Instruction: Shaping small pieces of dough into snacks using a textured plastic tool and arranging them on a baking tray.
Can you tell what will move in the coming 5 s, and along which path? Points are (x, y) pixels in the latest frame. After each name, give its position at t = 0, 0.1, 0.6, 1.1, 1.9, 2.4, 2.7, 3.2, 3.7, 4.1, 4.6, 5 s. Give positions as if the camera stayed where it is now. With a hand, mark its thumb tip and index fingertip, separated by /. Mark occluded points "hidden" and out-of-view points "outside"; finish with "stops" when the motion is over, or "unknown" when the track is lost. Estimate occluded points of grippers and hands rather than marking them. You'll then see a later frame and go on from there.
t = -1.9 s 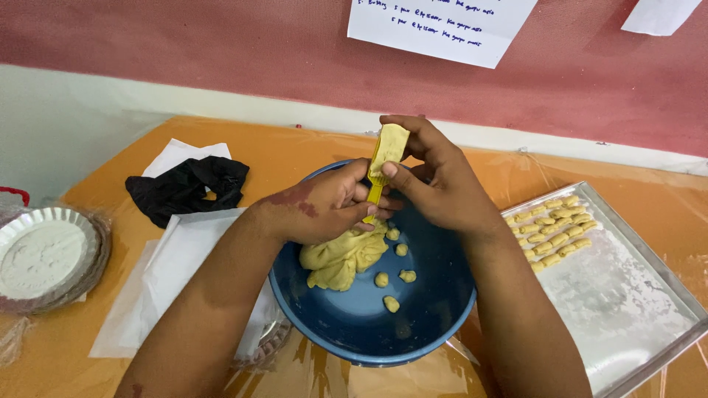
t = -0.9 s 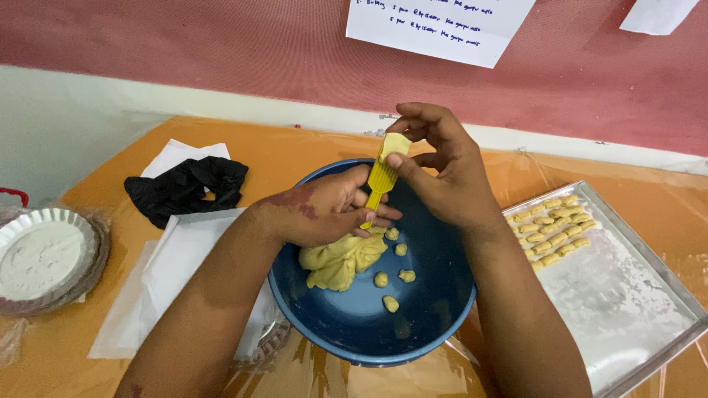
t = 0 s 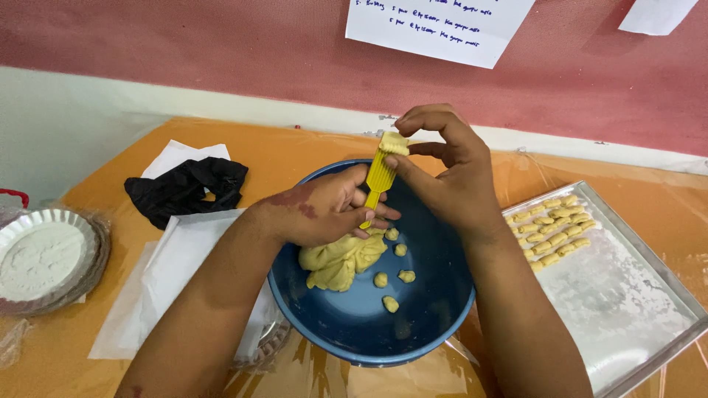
yellow ridged plastic paddle: (381, 178) (382, 177) (383, 174) (384, 174) (377, 162) (375, 164) (377, 164) (377, 167) (378, 166) (364, 127) (350, 118) (354, 127)
ridged dough piece: (394, 144) (397, 142) (398, 135) (417, 126) (680, 101) (617, 226) (604, 231) (594, 234) (594, 234) (589, 235) (578, 236) (578, 236)
left hand: (379, 212)/(393, 195) (380, 213)/(393, 198) (378, 213)/(392, 198) (377, 216)/(389, 198) (378, 201)/(382, 183) (372, 205)/(387, 178) (374, 203)/(382, 191) (371, 204)/(382, 191) (373, 202)/(383, 190) (364, 159)/(368, 162) (347, 141)/(361, 138) (344, 148)/(354, 149)
right hand: (387, 155)/(403, 126) (393, 149)/(406, 128) (390, 151)/(397, 123) (418, 131)/(414, 116) (694, 102)/(680, 95) (608, 233)/(611, 226) (605, 237)/(606, 229) (596, 243)/(596, 231) (599, 241)/(596, 232) (551, 207)/(558, 194) (336, 259)/(326, 244) (340, 226)/(330, 227)

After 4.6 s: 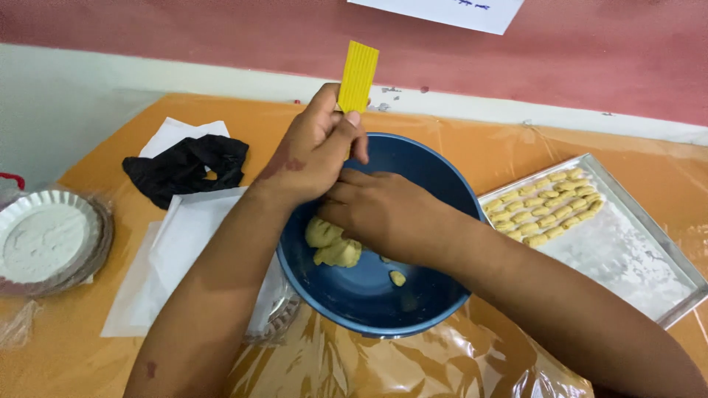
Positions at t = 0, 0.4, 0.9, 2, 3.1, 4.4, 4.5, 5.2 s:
yellow ridged plastic paddle: (356, 85) (360, 96) (373, 120) (372, 136) (361, 108) stops
small dough ball: hidden hidden hidden (386, 164) (405, 162) (376, 271) (374, 282) (374, 282)
left hand: (354, 110)/(368, 108) (350, 118)/(361, 119) (360, 165)/(369, 137) (378, 162)/(378, 163) (349, 139)/(368, 127) (358, 137)/(372, 127) stops
right hand: (342, 233)/(333, 218) (346, 199)/(336, 201) (366, 172)/(357, 172) (387, 162)/(376, 153) (393, 175)/(391, 155) (332, 250)/(323, 254) (332, 249)/(325, 251) (327, 228)/(307, 220)

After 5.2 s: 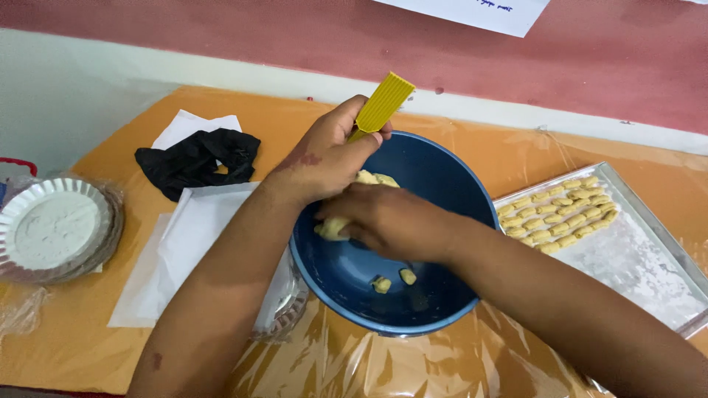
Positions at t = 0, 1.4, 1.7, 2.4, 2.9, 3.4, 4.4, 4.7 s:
yellow ridged plastic paddle: (379, 107) (383, 105) (387, 119) (387, 118) (376, 116) (367, 100) (378, 100) (392, 130)
palm-sized dough chunk: (333, 228) (392, 143) (388, 161) (375, 160) (370, 153) (367, 143) (378, 143) (385, 159)
small dough ball: hidden hidden hidden hidden (437, 113) (426, 134) (357, 273) (357, 273)
left hand: (374, 136)/(387, 125) (402, 149)/(407, 106) (403, 152)/(413, 123) (406, 136)/(405, 144) (385, 143)/(386, 152) (384, 114)/(384, 128) (385, 132)/(381, 134) (402, 155)/(400, 120)
right hand: (338, 227)/(318, 219) (407, 148)/(412, 126) (410, 143)/(408, 137) (401, 142)/(392, 133) (436, 117)/(434, 109) (416, 139)/(400, 125) (367, 263)/(341, 263) (419, 151)/(415, 116)

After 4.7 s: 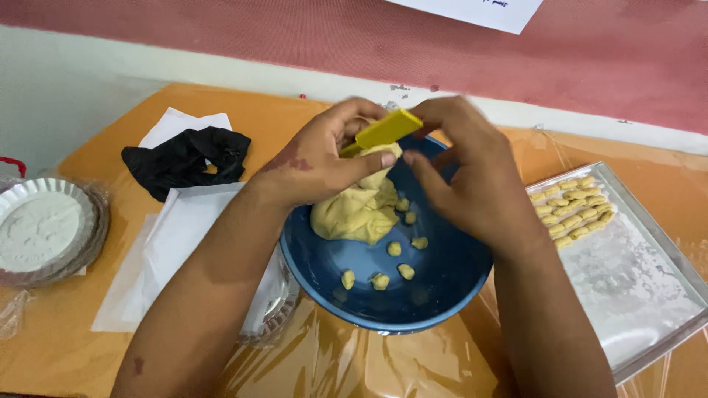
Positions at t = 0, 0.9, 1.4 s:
palm-sized dough chunk: (376, 161) (388, 148) (376, 159)
left hand: (393, 157)/(391, 121) (399, 158)/(401, 136) (395, 153)/(384, 163)
right hand: (410, 153)/(406, 117) (405, 145)/(408, 126) (399, 156)/(401, 148)

